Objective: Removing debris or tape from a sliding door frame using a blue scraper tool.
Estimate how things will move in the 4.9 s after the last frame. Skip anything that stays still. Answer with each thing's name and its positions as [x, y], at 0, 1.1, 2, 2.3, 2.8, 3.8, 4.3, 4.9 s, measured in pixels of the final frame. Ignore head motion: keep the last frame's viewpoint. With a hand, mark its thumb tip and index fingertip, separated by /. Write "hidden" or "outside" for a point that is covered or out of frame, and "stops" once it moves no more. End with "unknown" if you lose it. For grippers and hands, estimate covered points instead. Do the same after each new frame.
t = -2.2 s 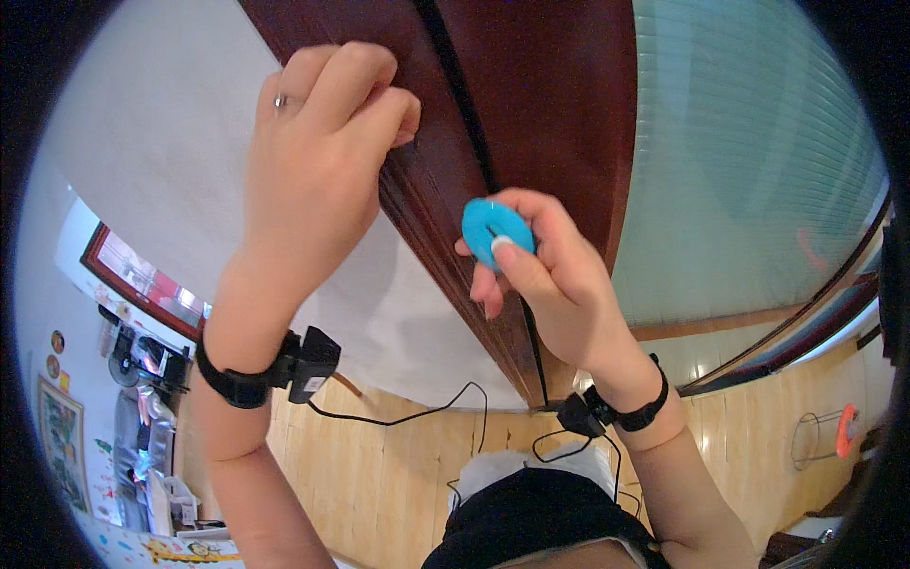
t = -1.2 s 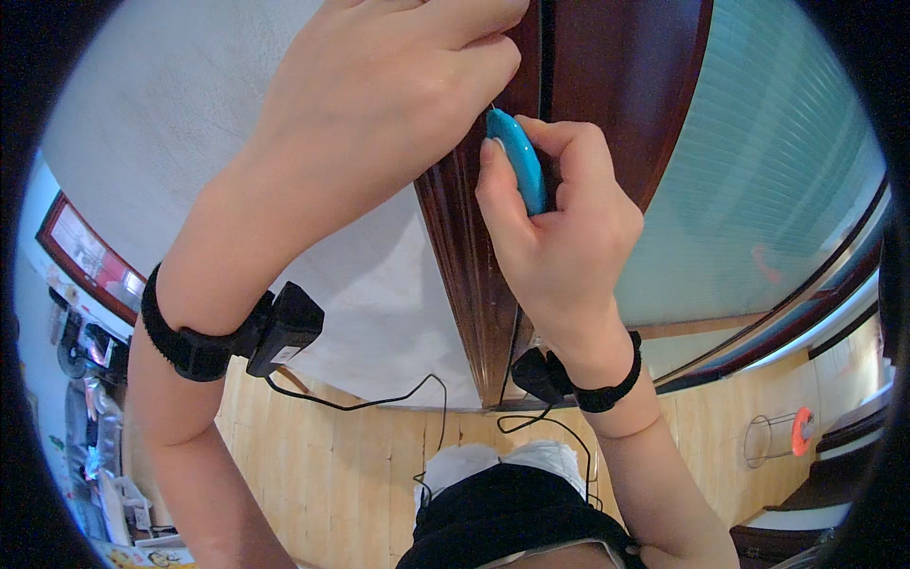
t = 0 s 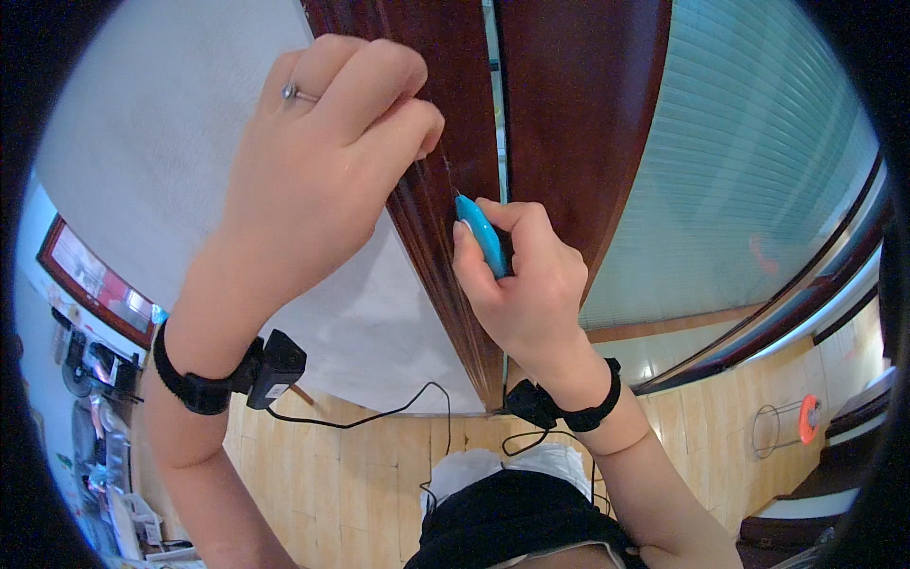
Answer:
blue oval mini cutter: [482, 235] [468, 186] [474, 209] [472, 234] [481, 283] [529, 322] [510, 290] [476, 170]
thin strip of tape: hidden hidden [442, 178] [442, 178] [442, 178] [444, 183] [418, 231] [415, 249]
left hand: [392, 136]/[409, 125] [363, 189]/[363, 184] [374, 267]/[362, 262] [372, 262]/[358, 260] [385, 244]/[372, 237] [424, 168]/[433, 150] [405, 219]/[410, 209] [403, 247]/[393, 244]
right hand: [461, 227]/[484, 214] [444, 180]/[470, 161] [452, 201]/[474, 184] [451, 225]/[472, 209] [466, 278]/[483, 258] [515, 320]/[528, 295] [498, 299]/[509, 264] [436, 179]/[458, 145]

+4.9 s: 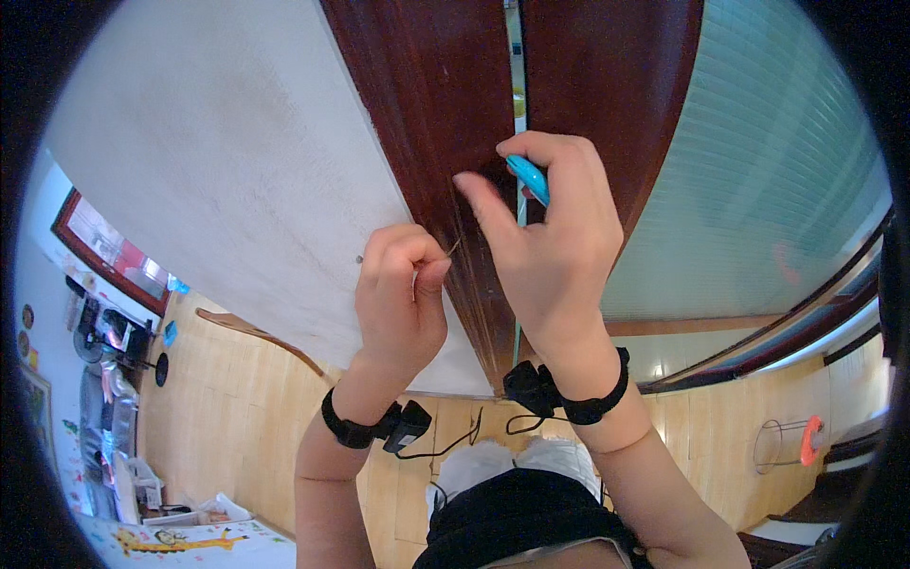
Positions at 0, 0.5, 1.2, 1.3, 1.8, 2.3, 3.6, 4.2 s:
blue oval mini cutter: [529, 178] [531, 185] [515, 263] [528, 281] [507, 338] [473, 356] [154, 323] [163, 261]
thin strip of tape: [454, 248] [455, 251] [471, 263] [481, 263] [483, 307] hidden hidden hidden
left hand: [444, 247]/[433, 244] [432, 254]/[424, 252] [452, 269]/[441, 260] [456, 267]/[450, 254] [470, 302]/[475, 289] [380, 317]/[387, 296] [137, 367]/[138, 367] [127, 310]/[128, 310]
right hand: [485, 181]/[513, 151] [478, 182]/[497, 148] [479, 240]/[485, 242] [483, 259]/[494, 260] [483, 318]/[484, 312] [436, 350]/[426, 336] [151, 329]/[151, 329] [161, 253]/[162, 256]

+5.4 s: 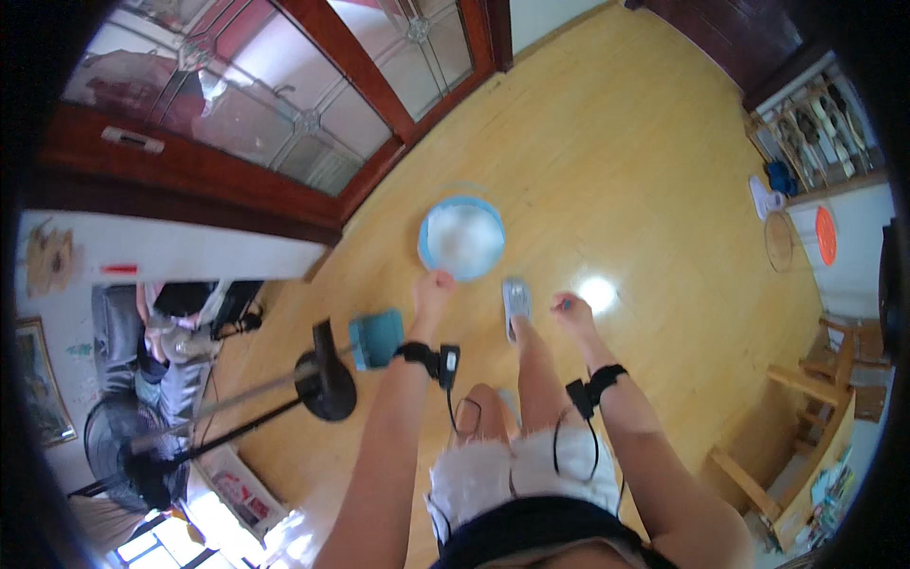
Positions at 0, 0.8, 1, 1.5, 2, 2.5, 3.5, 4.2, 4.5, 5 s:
blue oval mini cutter: [562, 304] hidden hidden hidden hidden hidden [400, 367] [416, 343] [424, 331] [351, 350]
blue wastebasket with tissues: [461, 238] [461, 238] [461, 238] [461, 249] [483, 244] [493, 250] [518, 253] [510, 235] [504, 228] [511, 247]
left hand: [447, 274]/[448, 267] [466, 258]/[462, 242] [465, 252]/[462, 236] [424, 253]/[415, 245] [450, 257]/[451, 258] [446, 244]/[455, 241] [494, 223]/[496, 225] [493, 214]/[494, 213] [492, 217]/[492, 215] [485, 221]/[489, 221]
right hand: [550, 297]/[552, 293] [476, 255]/[475, 241] [471, 247]/[472, 237] [482, 251]/[480, 240] [521, 278]/[527, 262] [486, 272]/[493, 262] [410, 378]/[409, 371] [398, 367]/[400, 362] [427, 342]/[429, 339] [363, 360]/[366, 357]

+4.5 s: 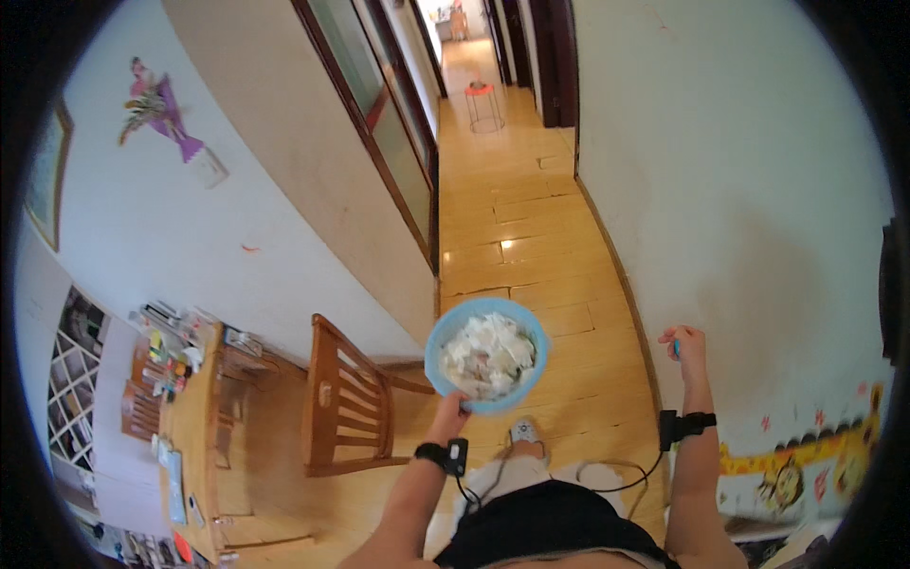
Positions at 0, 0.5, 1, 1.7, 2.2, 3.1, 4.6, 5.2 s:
blue oval mini cutter: [675, 347] [769, 430] [651, 411] [569, 154] outside hidden hidden hidden
blue wastebasket with tissues: [486, 356] [508, 333] [470, 390] [440, 404] stops
left hand: [475, 377]/[472, 376] [485, 379]/[483, 376] [468, 441]/[465, 439] [475, 241]/[462, 204] [481, 34]/[467, 16] outside unknown
right hand: [683, 322]/[678, 329] [764, 400]/[758, 406] [638, 386]/[624, 401] [568, 147]/[474, 196] outside/[466, 44] unknown

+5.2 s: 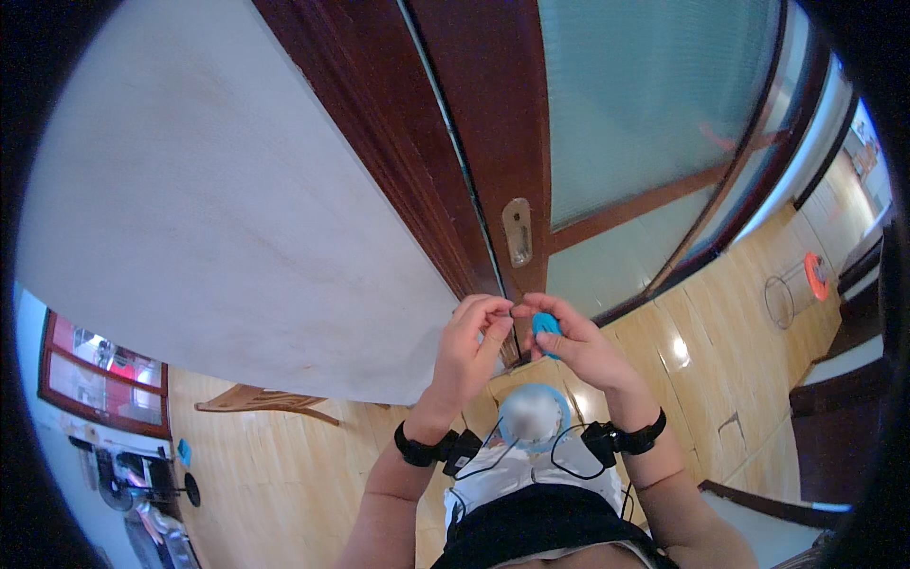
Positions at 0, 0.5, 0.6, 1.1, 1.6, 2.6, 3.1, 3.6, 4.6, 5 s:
blue oval mini cutter: [546, 331] [546, 208] [534, 200] [526, 190] [527, 185] [525, 149] [511, 154] [511, 160] [523, 215] [526, 232]
left hand: [504, 320]/[505, 303] [469, 212]/[440, 158] [470, 207]/[433, 144] [472, 204]/[443, 150] [472, 204]/[451, 153] [475, 201]/[451, 149] [474, 200]/[448, 148] [475, 202]/[451, 147] [477, 199]/[459, 143] [479, 203]/[459, 142]
right hand: [539, 331]/[524, 300] [531, 211]/[527, 186] [525, 208]/[519, 181] [509, 191]/[520, 160] [517, 180]/[520, 161] [515, 151]/[526, 124] [499, 152]/[511, 133] [502, 155]/[510, 140] [513, 213]/[521, 201] [517, 231]/[524, 220]

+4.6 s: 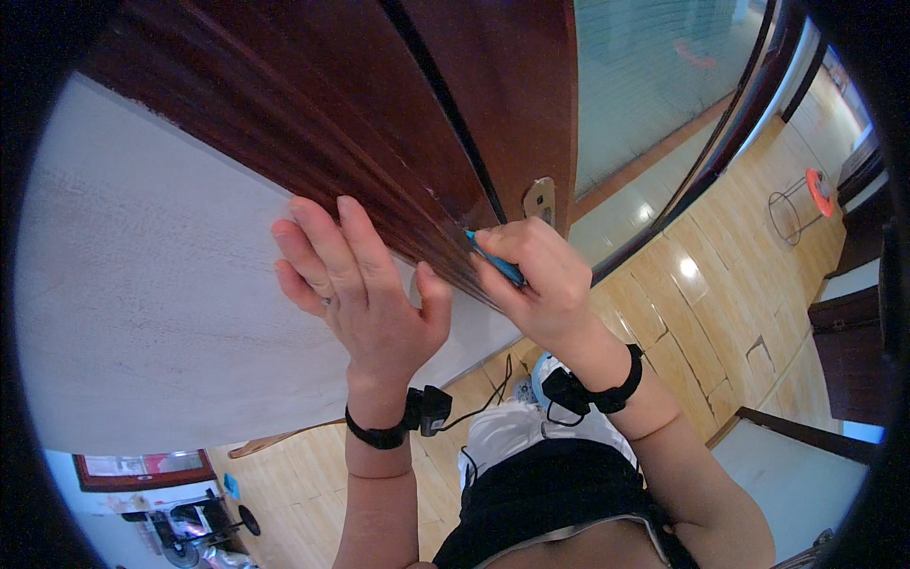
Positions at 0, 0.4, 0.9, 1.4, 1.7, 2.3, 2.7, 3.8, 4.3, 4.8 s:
blue oval mini cutter: [496, 259] [506, 269] [481, 195] [468, 209] [495, 228] [534, 220] [498, 194] [459, 190] [386, 259] [451, 294]
left hand: [415, 255]/[345, 192] [420, 259]/[344, 190] [420, 257]/[344, 187] [424, 255]/[338, 190] [422, 252]/[345, 189] [448, 256]/[426, 255] [481, 269]/[462, 274] [460, 286]/[464, 279] [370, 287]/[370, 281] [341, 216]/[320, 210]
right hand: [480, 255]/[488, 239] [492, 267]/[499, 255] [461, 192]/[473, 163] [450, 198]/[458, 176] [473, 232]/[476, 208] [521, 232]/[518, 200] [457, 164]/[461, 163] [415, 148]/[423, 132] [360, 203]/[367, 197] [421, 235]/[432, 233]

